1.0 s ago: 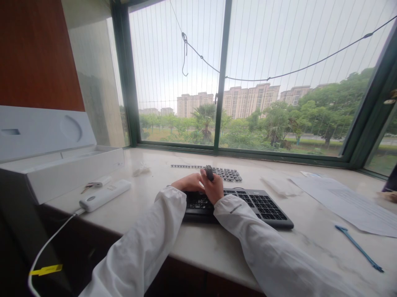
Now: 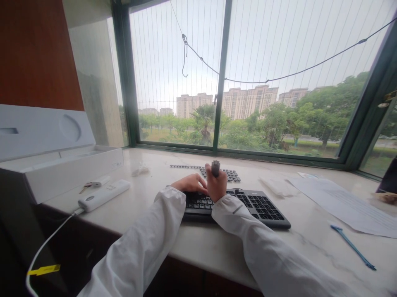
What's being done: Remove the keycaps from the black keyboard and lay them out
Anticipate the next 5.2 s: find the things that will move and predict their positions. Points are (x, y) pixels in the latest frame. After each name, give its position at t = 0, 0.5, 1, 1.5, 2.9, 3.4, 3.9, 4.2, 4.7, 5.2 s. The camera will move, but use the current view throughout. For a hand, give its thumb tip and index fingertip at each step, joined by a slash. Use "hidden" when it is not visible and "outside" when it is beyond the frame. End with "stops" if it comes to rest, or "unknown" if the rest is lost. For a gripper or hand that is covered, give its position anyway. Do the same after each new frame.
dark-handled prying tool: (215, 169) (231, 170) (238, 179) (226, 171) (222, 177) stops
small black keycap: hidden hidden hidden (218, 179) (196, 173) (195, 167) (197, 166) (197, 167) (197, 167) hidden
left hand: (208, 194)/(208, 192) (211, 192)/(209, 190) (211, 186)/(208, 186) (213, 186)/(212, 180) (197, 175)/(198, 171) (195, 168)/(195, 166) (196, 169)/(198, 165) stops
right hand: (207, 165)/(208, 180) (229, 171)/(236, 176) (234, 190)/(243, 185) (218, 179)/(222, 181) (226, 182)/(228, 183) stops

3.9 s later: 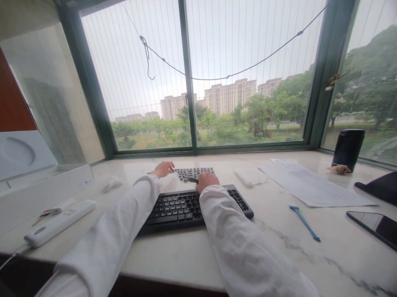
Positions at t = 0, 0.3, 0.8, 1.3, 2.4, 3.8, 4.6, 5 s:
dark-handled prying tool: (193, 180) (193, 180) (193, 180) (193, 180) (193, 175) (198, 171) stops
left hand: (173, 173)/(174, 169) (175, 173)/(175, 169) (175, 173)/(176, 169) (175, 173)/(176, 168) (177, 176)/(176, 176) (179, 195)/(178, 190) (172, 203)/(178, 197) (173, 201)/(178, 197)
right hand: (199, 185)/(200, 183) (199, 185)/(201, 183) (200, 185)/(201, 183) (200, 185)/(201, 183) (193, 179)/(196, 181) (193, 162)/(191, 173) (188, 165)/(188, 176) (187, 165)/(188, 176)

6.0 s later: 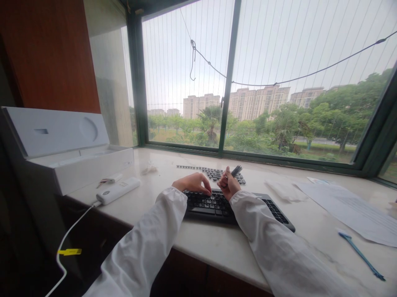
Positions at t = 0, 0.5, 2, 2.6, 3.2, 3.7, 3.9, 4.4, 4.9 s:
dark-handled prying tool: (234, 172) (235, 173) (223, 170) (225, 171) (224, 172) (225, 171) (224, 171) (213, 172) (212, 171)
right hand: (229, 165)/(225, 176) (225, 166)/(226, 177) (212, 168)/(216, 176) (213, 168)/(216, 177) (214, 167)/(216, 177) (215, 167)/(216, 177) (214, 167)/(215, 177) (205, 171)/(207, 182) unknown

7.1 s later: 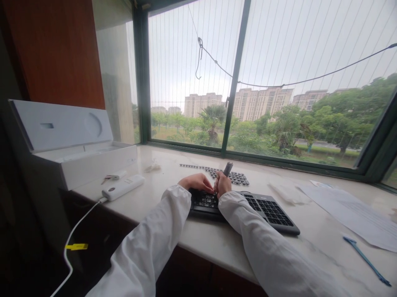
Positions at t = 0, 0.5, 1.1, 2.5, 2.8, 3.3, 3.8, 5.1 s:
dark-handled prying tool: (227, 171) (217, 173) (212, 173) (217, 173) (218, 173) (220, 177) (220, 181) (220, 182)
small black keycap: hidden hidden hidden (211, 176) (212, 177) (205, 171) (204, 167) (204, 168)
left hand: (214, 193)/(212, 192) (212, 193)/(209, 193) (208, 190)/(208, 190) (215, 178)/(211, 178) (217, 179)/(213, 176) (206, 173)/(205, 172) (203, 167)/(203, 166) (204, 169)/(204, 168)
right hand: (216, 171)/(221, 179) (210, 172)/(210, 182) (206, 172)/(206, 183) (215, 177)/(217, 180) (216, 176)/(217, 180) (226, 184)/(227, 184) (228, 189)/(228, 187) (227, 189)/(227, 187)

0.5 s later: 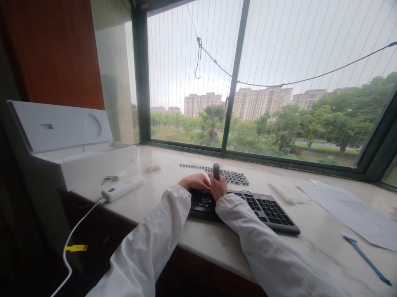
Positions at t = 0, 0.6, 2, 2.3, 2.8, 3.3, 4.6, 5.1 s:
dark-handled prying tool: (216, 172) (212, 172) (217, 173) (218, 172) (220, 177) (220, 181) stops
small black keycap: hidden hidden (211, 176) (212, 177) (205, 171) (204, 167) (204, 168) hidden
left hand: (212, 193)/(209, 193) (208, 190)/(208, 190) (215, 177)/(211, 178) (217, 179)/(213, 176) (206, 173)/(205, 172) (203, 167)/(203, 166) stops
right hand: (209, 172)/(210, 182) (206, 172)/(206, 183) (215, 177)/(216, 180) (216, 176)/(217, 180) (226, 184)/(227, 184) (228, 189)/(228, 187) stops

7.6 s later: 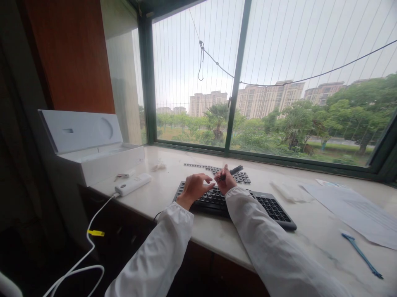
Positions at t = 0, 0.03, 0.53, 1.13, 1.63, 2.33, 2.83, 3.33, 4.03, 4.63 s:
dark-handled prying tool: (234, 172) (234, 172) (233, 171) (227, 170) (223, 170) (218, 170) (214, 172) stops
left hand: (214, 184)/(212, 182) (214, 184)/(212, 182) (211, 188)/(210, 188) (209, 189)/(212, 190) (209, 190)/(211, 189) (210, 190)/(209, 188) stops
right hand: (227, 163)/(224, 174) (227, 163)/(224, 175) (226, 163)/(224, 175) (219, 165)/(221, 177) unknown

